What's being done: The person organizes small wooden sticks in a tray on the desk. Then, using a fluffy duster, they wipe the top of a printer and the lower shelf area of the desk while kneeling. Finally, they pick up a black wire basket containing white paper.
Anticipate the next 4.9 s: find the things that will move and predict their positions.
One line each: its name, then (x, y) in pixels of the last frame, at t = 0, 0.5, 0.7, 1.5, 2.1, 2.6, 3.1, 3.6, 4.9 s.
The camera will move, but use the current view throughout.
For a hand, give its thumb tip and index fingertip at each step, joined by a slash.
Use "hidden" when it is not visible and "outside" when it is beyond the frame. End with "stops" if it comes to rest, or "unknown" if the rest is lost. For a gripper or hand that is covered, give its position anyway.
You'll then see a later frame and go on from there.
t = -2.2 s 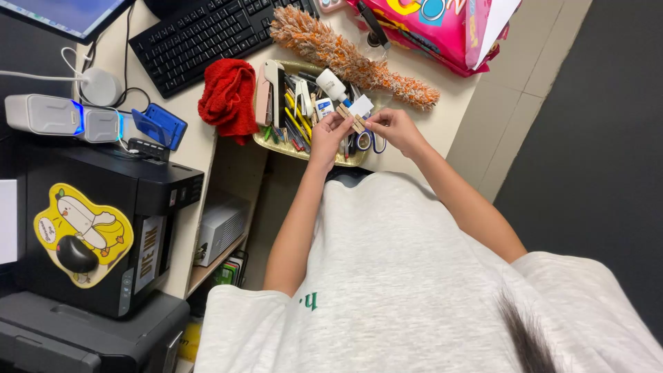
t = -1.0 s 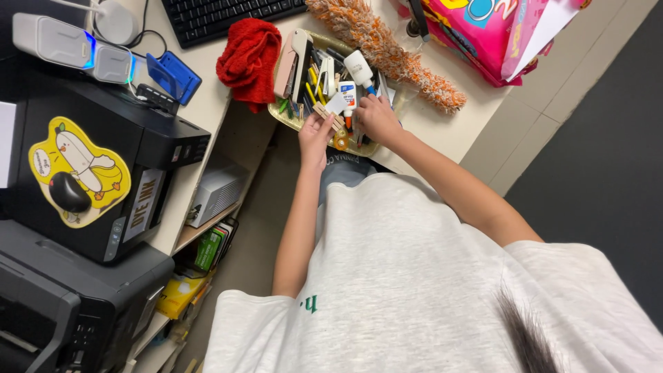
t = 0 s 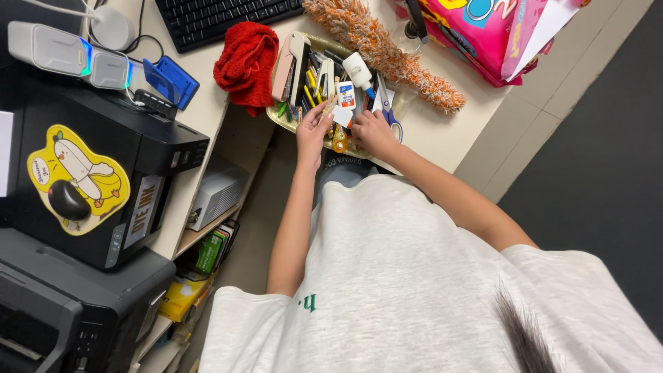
bunch of wooden clothespins on a white card: (330, 110) (336, 113) (347, 112) (359, 112) (359, 113) (345, 114) (308, 111) (308, 114) (338, 109)
small wooden clothespin: hidden (362, 124) (367, 108) (368, 112) (368, 113) hidden hidden hidden hidden
left hand: (330, 115)/(327, 102) (337, 115)/(337, 102) (349, 117)/(348, 100) (362, 123)/(362, 103) (363, 123)/(366, 102) (347, 119)/(344, 105) (308, 113)/(307, 107) (309, 118)/(307, 110) (340, 114)/(336, 100)
right hand: (357, 142)/(356, 135) (367, 117)/(371, 116) (376, 108)/(380, 107) (381, 111)/(394, 101) (379, 111)/(392, 102) (375, 105)/(377, 100) (346, 112)/(337, 104) (330, 119)/(330, 115) (364, 103)/(374, 92)

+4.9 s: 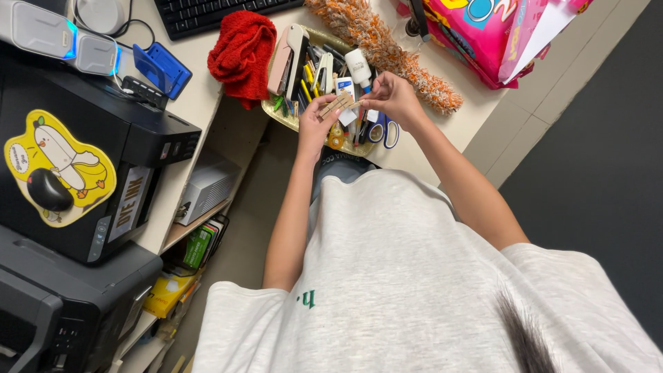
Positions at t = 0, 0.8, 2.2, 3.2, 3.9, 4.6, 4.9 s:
bunch of wooden clothespins on a white card: (338, 106) (341, 107) (348, 102) (354, 102) (357, 102) (361, 100) (362, 102)
small wooden clothespin: (354, 106) (358, 113) (365, 106) (362, 109) (363, 111) stops
left hand: (340, 111)/(336, 97) (343, 112)/(340, 98) (343, 111)/(348, 110) (359, 114)/(356, 109) (357, 115)/(356, 113) (361, 114)/(359, 110) (363, 115)/(360, 112)
right hand: (364, 102)/(375, 91) (364, 118)/(356, 109) (373, 100)/(371, 100) (374, 103)/(369, 106) (371, 105)/(366, 108) (376, 106)/(371, 108) (377, 107)/(372, 107)

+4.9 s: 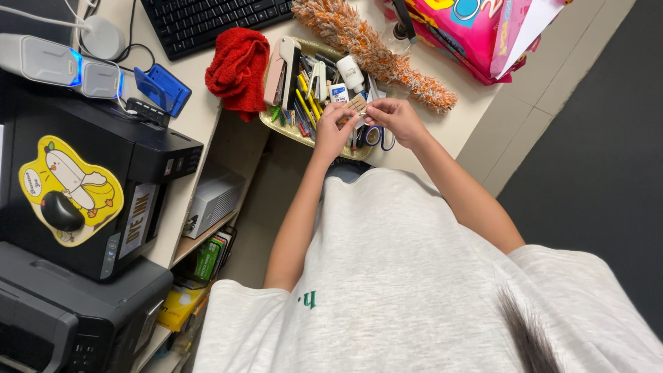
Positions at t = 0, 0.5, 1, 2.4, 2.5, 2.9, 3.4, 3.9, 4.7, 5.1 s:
bunch of wooden clothespins on a white card: (355, 105) (351, 101) (351, 104) (355, 108) (356, 108) (355, 109) (355, 112) (353, 120) (302, 129) (301, 134)
left hand: (357, 117)/(354, 114) (359, 117)/(354, 111) (351, 117)/(352, 109) (359, 118)/(358, 103) (360, 118)/(359, 103) (359, 119)/(360, 104) (357, 120)/(348, 116) (357, 127)/(352, 110) (306, 130)/(301, 122) (303, 133)/(298, 126)
right hand: (370, 108)/(365, 109) (372, 105)/(367, 114) (380, 103)/(379, 106) (374, 106)/(375, 110) (374, 107)/(375, 111) (373, 108)/(374, 112) (370, 111)/(371, 114) (366, 111)/(364, 115) (327, 113)/(320, 108) (326, 114)/(328, 112)

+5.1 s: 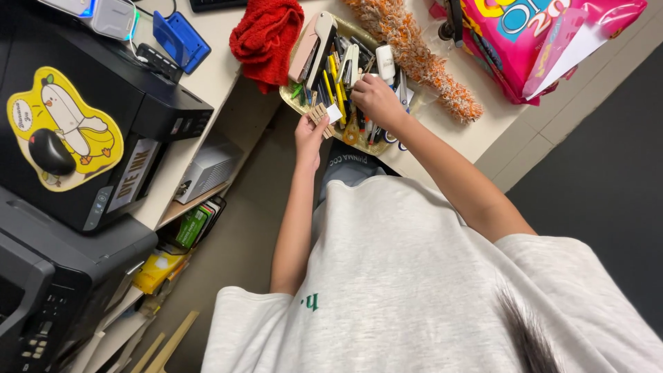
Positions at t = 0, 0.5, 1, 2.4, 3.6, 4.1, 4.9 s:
bunch of wooden clothespins on a white card: (323, 118) (346, 113) (357, 116) (364, 118) (366, 115) (376, 109) (382, 108)
small wooden clothespin: hidden (371, 107) (378, 109) (383, 111) (396, 105) (387, 106) (390, 103)
left hand: (326, 117)/(321, 109) (356, 106)/(353, 107) (371, 111)/(367, 107) (375, 111)/(372, 106) (365, 101)/(365, 93) (367, 98)/(363, 87) (376, 101)/(370, 92)
right hand: (355, 103)/(357, 102) (381, 105)/(378, 101) (389, 110)/(385, 106) (395, 110)/(390, 104) (407, 107)/(405, 104) (399, 108)/(396, 108) (402, 104)/(401, 105)

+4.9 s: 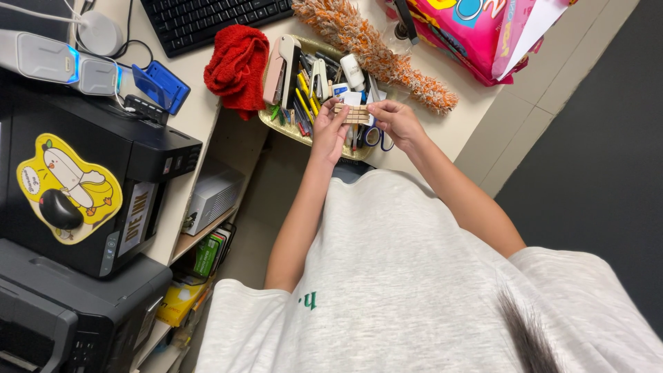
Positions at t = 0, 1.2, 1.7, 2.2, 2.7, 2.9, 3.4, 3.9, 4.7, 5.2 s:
bunch of wooden clothespins on a white card: (352, 113) (338, 123) (336, 127) (325, 130) (311, 134) (311, 136) (327, 133) (341, 129) (343, 130) (339, 117)
small wooden clothespin: (359, 107) (348, 117) (345, 121) hidden hidden hidden hidden hidden hidden hidden
small wooden clothespin: hidden hidden hidden hidden hidden hidden (330, 107) (342, 110) (348, 112) (363, 97)
left hand: (345, 108)/(338, 100) (338, 120)/(328, 114) (333, 123)/(325, 117) (323, 125)/(314, 120) (308, 131)/(299, 126) (307, 133)/(300, 128) (324, 124)/(327, 118) (338, 113)/(340, 111) (341, 112)/(345, 114) (339, 110)/(336, 94)
right hand: (371, 106)/(370, 107) (356, 115)/(356, 116) (354, 119)/(352, 120) (352, 121)/(350, 123) (327, 106)/(322, 83) (328, 98)/(323, 82) (339, 106)/(337, 103) (351, 111)/(348, 105) (356, 113)/(353, 107) (374, 99)/(371, 96)

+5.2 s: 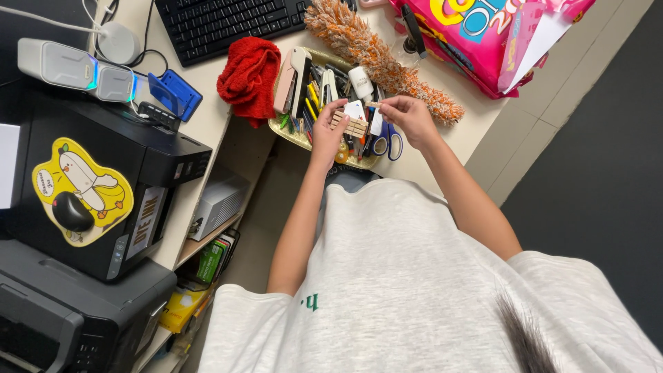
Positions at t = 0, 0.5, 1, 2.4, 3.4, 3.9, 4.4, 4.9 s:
bunch of wooden clothespins on a white card: (349, 123) (354, 123) (355, 124) (354, 126) (325, 141) (328, 135) (324, 141) (342, 141)
small wooden clothespin: (373, 105) (366, 116) (365, 116) (365, 119) hidden hidden hidden hidden
left hand: (350, 117)/(347, 101) (354, 119)/(348, 105) (356, 120)/(349, 107) (354, 123)/(348, 110) (323, 137)/(313, 126) (327, 130)/(318, 119) (320, 133)/(317, 126) (347, 127)/(346, 125)
right hand: (384, 107)/(381, 104) (374, 117)/(373, 115) (374, 118)/(372, 115) (372, 120)/(371, 117) (346, 87)/(349, 86) (351, 98)/(352, 95) (341, 106)/(343, 101) (349, 117)/(346, 117)

